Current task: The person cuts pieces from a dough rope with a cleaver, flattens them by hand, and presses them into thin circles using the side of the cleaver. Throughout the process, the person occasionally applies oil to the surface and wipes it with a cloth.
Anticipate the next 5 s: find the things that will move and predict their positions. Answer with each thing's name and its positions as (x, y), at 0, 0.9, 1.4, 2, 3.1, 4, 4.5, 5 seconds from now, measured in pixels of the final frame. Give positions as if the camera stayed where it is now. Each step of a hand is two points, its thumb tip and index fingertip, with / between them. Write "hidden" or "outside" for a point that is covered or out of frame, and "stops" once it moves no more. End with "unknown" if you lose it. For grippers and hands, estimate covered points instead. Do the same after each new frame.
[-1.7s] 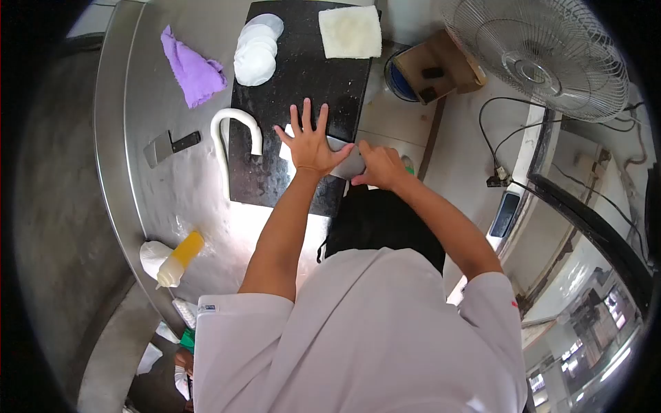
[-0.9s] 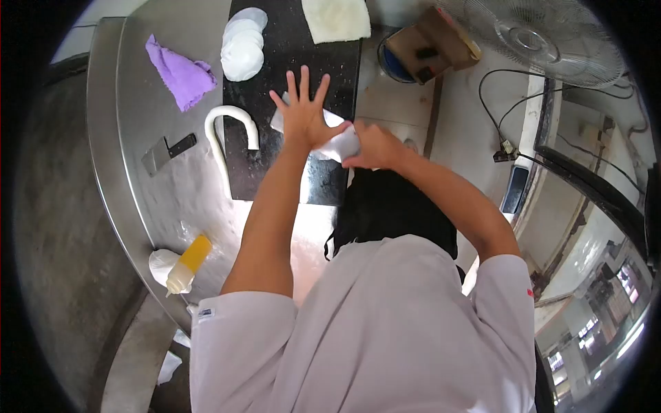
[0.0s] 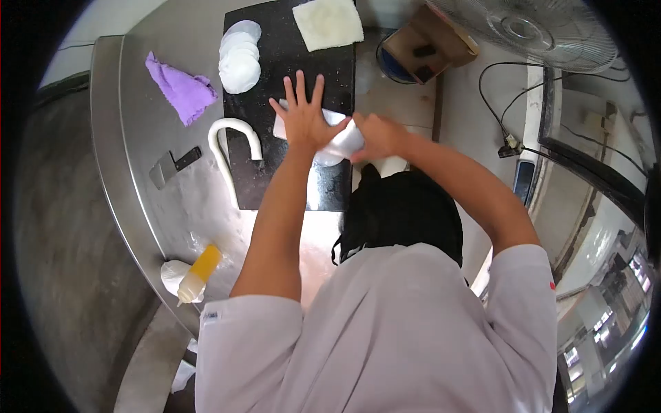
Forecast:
large cleaver with green handle: (324, 130) (325, 119) (330, 122) (329, 112) (328, 121) (386, 193) (341, 86) (339, 170)
thin round dough wrapper: (328, 156) (328, 156) (328, 156) (328, 156) (328, 156) (326, 151) (325, 152) (294, 142)
left hand: (349, 116)/(324, 73) (346, 103)/(311, 66) (349, 99)/(314, 64) (351, 92)/(314, 57) (351, 115)/(342, 67) (319, 136)/(334, 129) (321, 134)/(331, 134) (284, 144)/(283, 129)
right hand: (358, 162)/(360, 124) (365, 141)/(353, 103) (365, 137)/(354, 99) (370, 125)/(354, 90) (357, 144)/(356, 111) (409, 213)/(419, 199) (372, 115)/(379, 97) (369, 189)/(372, 170)

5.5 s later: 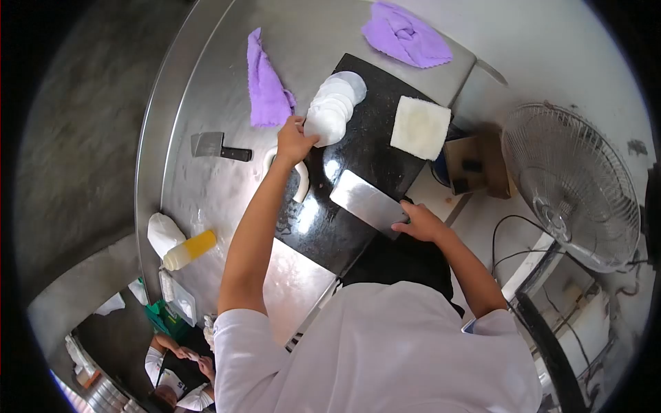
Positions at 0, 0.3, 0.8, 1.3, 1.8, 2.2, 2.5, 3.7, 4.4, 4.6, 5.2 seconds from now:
large cleaver with green handle: (368, 203) (364, 185) (320, 198) (334, 212) (417, 225) (433, 185) (443, 133) (393, 234) (355, 215) (352, 223) (357, 212)
small piece of white dough: hidden hidden (301, 196) (312, 213) (354, 233) hidden hidden (353, 231) stops
left hand: (316, 132)/(301, 119) (291, 177)/(287, 165) (294, 201)/(290, 197) (309, 220)/(306, 217) (348, 233)/(347, 216) (383, 213)/(373, 185) (385, 227)/(372, 192) (350, 202)/(325, 176) (376, 218)/(374, 175) (375, 229)/(377, 185) (383, 218)/(388, 174)
right hand: (394, 226)/(403, 211) (395, 209)/(399, 197) (353, 215)/(355, 205) (355, 244)/(364, 232) (408, 257)/(419, 253) (431, 224)/(435, 217) (438, 160)/(437, 168) (391, 261)/(405, 260) (364, 248)/(385, 227) (359, 254)/(381, 233) (364, 245)/(385, 224)

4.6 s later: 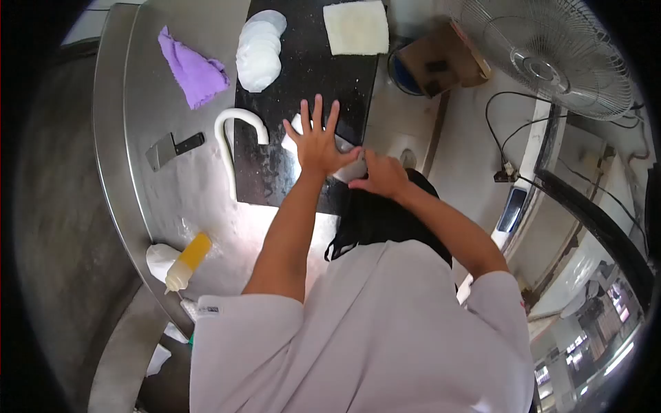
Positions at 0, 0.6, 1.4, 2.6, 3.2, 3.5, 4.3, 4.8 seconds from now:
large cleaver with green handle: (328, 151) (328, 137) (336, 163) (336, 130) (341, 129) (346, 121) (349, 110) (338, 100)
left hand: (356, 147)/(337, 99) (359, 131)/(342, 81) (367, 159)/(360, 108) (360, 113)/(329, 76) (362, 109)/(332, 73) (369, 103)/(336, 68) (373, 95)/(342, 55) (364, 98)/(358, 52)
right hand: (352, 182)/(365, 150) (353, 169)/(365, 139) (355, 191)/(369, 161) (374, 150)/(370, 115) (380, 151)/(371, 109) (387, 137)/(375, 99) (381, 129)/(376, 89) (362, 132)/(374, 98)

